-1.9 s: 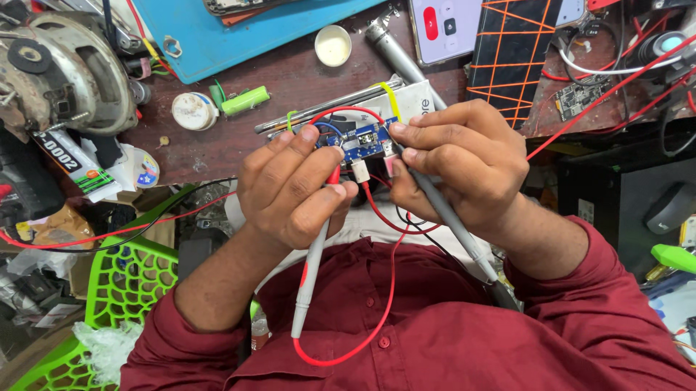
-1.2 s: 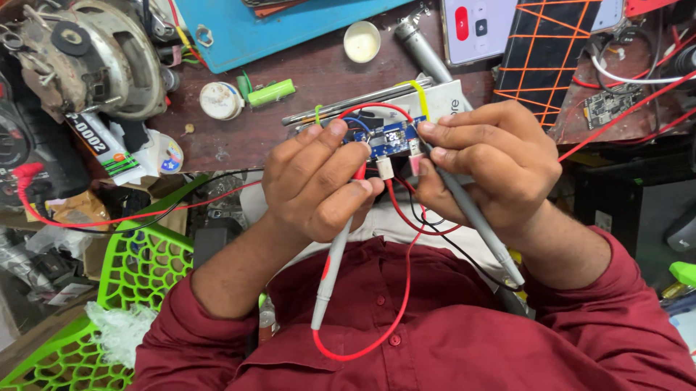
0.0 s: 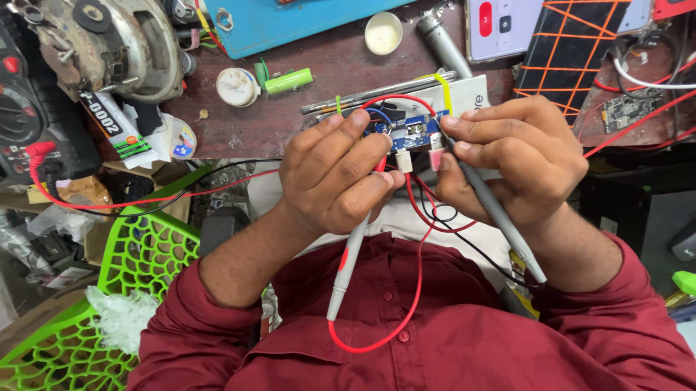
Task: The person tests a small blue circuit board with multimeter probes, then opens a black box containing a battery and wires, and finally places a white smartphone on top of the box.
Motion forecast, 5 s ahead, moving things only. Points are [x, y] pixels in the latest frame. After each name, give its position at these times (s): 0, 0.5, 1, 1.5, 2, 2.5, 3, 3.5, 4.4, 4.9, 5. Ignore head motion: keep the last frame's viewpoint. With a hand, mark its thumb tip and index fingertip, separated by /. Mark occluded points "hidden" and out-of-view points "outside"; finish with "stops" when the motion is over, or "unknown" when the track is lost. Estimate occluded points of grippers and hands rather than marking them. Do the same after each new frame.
red and grey multimeter probe: [355, 241] [355, 241] [357, 240] [356, 241] [355, 243] [356, 242] [354, 242] [353, 243] [356, 244] [376, 232] [374, 233]
black and grey multimeter probe: [496, 211] [495, 211] [494, 209] [496, 208] [498, 209] [499, 207] [476, 228] [460, 227] [457, 225] [475, 210] [474, 210]
left hand: [404, 170]/[380, 172] [406, 170]/[380, 170] [405, 170]/[380, 170] [406, 169]/[380, 171] [406, 173]/[380, 173] [408, 171]/[382, 170] [403, 170]/[382, 170] [406, 169]/[381, 171] [405, 168]/[382, 170] [408, 162]/[398, 160] [401, 161]/[398, 160]
right hand: [442, 147]/[468, 147] [438, 146]/[465, 148] [438, 146]/[466, 147] [440, 146]/[468, 147] [441, 147]/[470, 148] [444, 144]/[469, 145] [414, 164]/[439, 160] [412, 158]/[428, 157] [411, 160]/[426, 161] [428, 157]/[447, 153] [428, 158]/[446, 153]

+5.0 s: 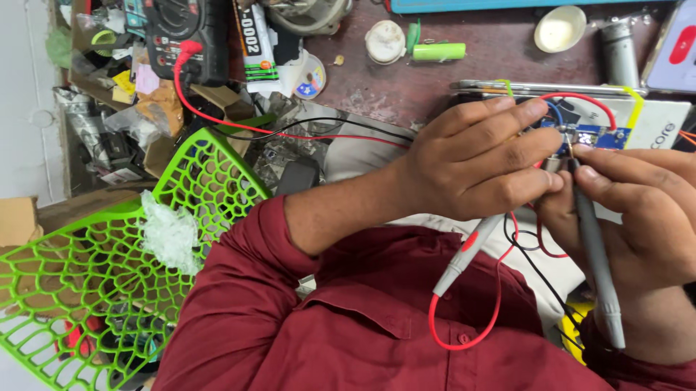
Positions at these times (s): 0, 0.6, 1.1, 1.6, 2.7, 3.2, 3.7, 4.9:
red and grey multimeter probe: [480, 235] [467, 240] [466, 240] [467, 240] [470, 237] [467, 238] [464, 238] [471, 238]
black and grey multimeter probe: [595, 248] [588, 262] [587, 261] [588, 260] [598, 262] [659, 262] [663, 263] [652, 261]
left hand: [539, 171]/[542, 169] [545, 181]/[529, 173] [543, 182]/[531, 174] [544, 180]/[531, 175] [536, 175]/[535, 173] [544, 183]/[526, 175] [536, 186]/[527, 180] [541, 175]/[541, 171]
right hand: [558, 177]/[585, 178] [552, 174]/[586, 185] [554, 173]/[587, 185] [550, 174]/[586, 187] [577, 187]/[609, 195] [615, 178]/[655, 185] [608, 170]/[648, 182] [612, 192]/[639, 200]

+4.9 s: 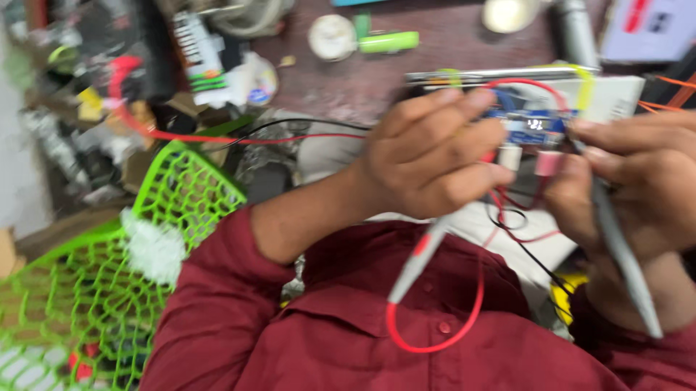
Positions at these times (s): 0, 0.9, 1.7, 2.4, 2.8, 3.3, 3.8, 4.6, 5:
red and grey multimeter probe: [433, 234] [428, 235] [424, 235] [439, 221] [420, 229] [432, 223] [413, 226] [423, 225] [422, 224]
black and grey multimeter probe: [616, 237] [607, 234] [609, 234] [618, 218] [611, 232] [618, 223] [611, 234] stops
left hand: [497, 162]/[494, 160] [501, 172]/[479, 166] [502, 182]/[482, 168] [511, 176]/[492, 160] [501, 179]/[476, 167] [507, 174]/[488, 162] [497, 185]/[476, 166] [505, 171]/[480, 162] [503, 170]/[481, 162]
right hand: [573, 171]/[599, 177] [568, 155]/[601, 171] [571, 158]/[605, 171] [572, 162]/[598, 159] [570, 151]/[605, 165] [568, 156]/[605, 157] [567, 154]/[602, 165] stops

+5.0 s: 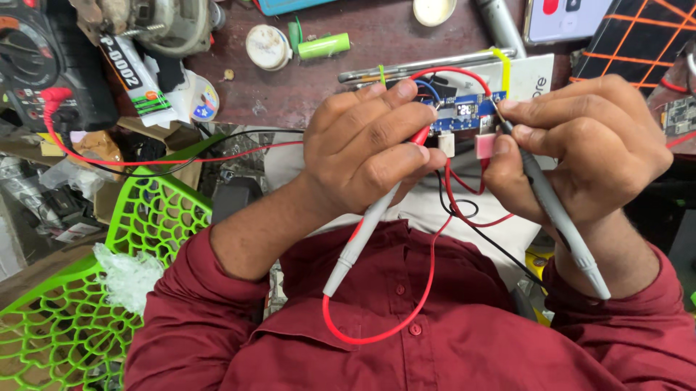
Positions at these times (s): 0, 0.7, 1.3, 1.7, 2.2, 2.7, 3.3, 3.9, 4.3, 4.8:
red and grey multimeter probe: [372, 217] [369, 216] [368, 215] [371, 214] [370, 215] [370, 218] [371, 216] [377, 214] [383, 211] [387, 206]
black and grey multimeter probe: [552, 204] [552, 207] [554, 203] [554, 203] [555, 205] [557, 206] [554, 206] [557, 200] [563, 195] [566, 191]
right hand: [500, 133]/[537, 141] [498, 138]/[535, 143] [499, 136]/[533, 140] [498, 134]/[532, 138] [500, 136]/[535, 140] [499, 135]/[532, 139] [498, 136]/[533, 141] [504, 131]/[536, 137] [512, 128]/[545, 139] [513, 130]/[544, 132]

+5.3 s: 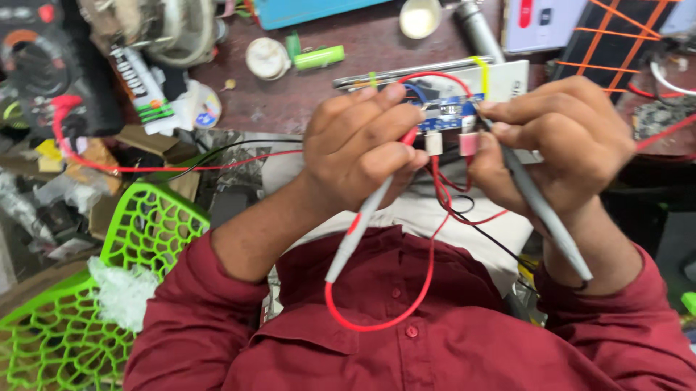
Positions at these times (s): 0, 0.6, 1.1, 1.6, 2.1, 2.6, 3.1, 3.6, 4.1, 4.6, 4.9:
black and grey multimeter probe: [536, 199] [530, 199] [524, 202] [516, 201] [513, 206] [513, 212] [513, 205] [517, 204] [515, 204] [517, 202] [528, 209]
left hand: [428, 148]/[403, 146] [431, 151]/[400, 147] [429, 154]/[399, 147] [430, 148]/[401, 144] [426, 148]/[398, 144] [424, 149]/[398, 145] [431, 151]/[401, 146] [433, 151]/[402, 146] [432, 151]/[402, 147] [430, 154]/[400, 147] [419, 160]/[393, 153]
right hand: [484, 129]/[514, 137] [478, 128]/[507, 137] [473, 130]/[504, 139] [473, 128]/[499, 137] [469, 132]/[494, 138] [470, 136]/[495, 140] [471, 131]/[498, 141] [472, 127]/[501, 139] [473, 128]/[499, 140] [473, 128]/[501, 141] [482, 132]/[512, 139]

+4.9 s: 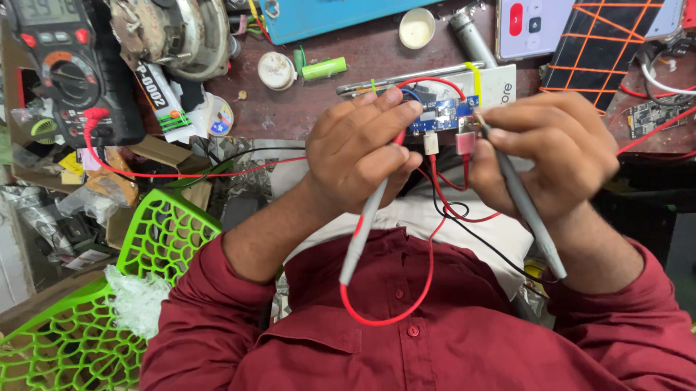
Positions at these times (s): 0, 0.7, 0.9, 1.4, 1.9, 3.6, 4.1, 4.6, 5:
red and grey multimeter probe: [369, 213] [410, 332] [366, 323] [301, 260] [315, 264] stops
black and grey multimeter probe: [524, 203] [467, 299] [411, 275] [273, 266] [305, 260] stops
white smartphone banded to a battery pack and blue circuit board: [437, 105] [437, 105] [437, 105] [437, 105] [437, 105] [408, 128] [416, 123] stops
left hand: [419, 159]/[394, 152] [421, 277]/[418, 269] [380, 269]/[402, 268] [292, 251]/[303, 235] [374, 169]/[323, 82] [363, 146]/[367, 143] [363, 144]/[367, 144] [368, 143]/[382, 143] [383, 192]/[374, 103]
right hand: [478, 132]/[506, 137] [469, 248]/[472, 242] [604, 194]/[589, 160] [616, 182]/[626, 138] [500, 131]/[540, 49] [476, 177]/[476, 124] unknown

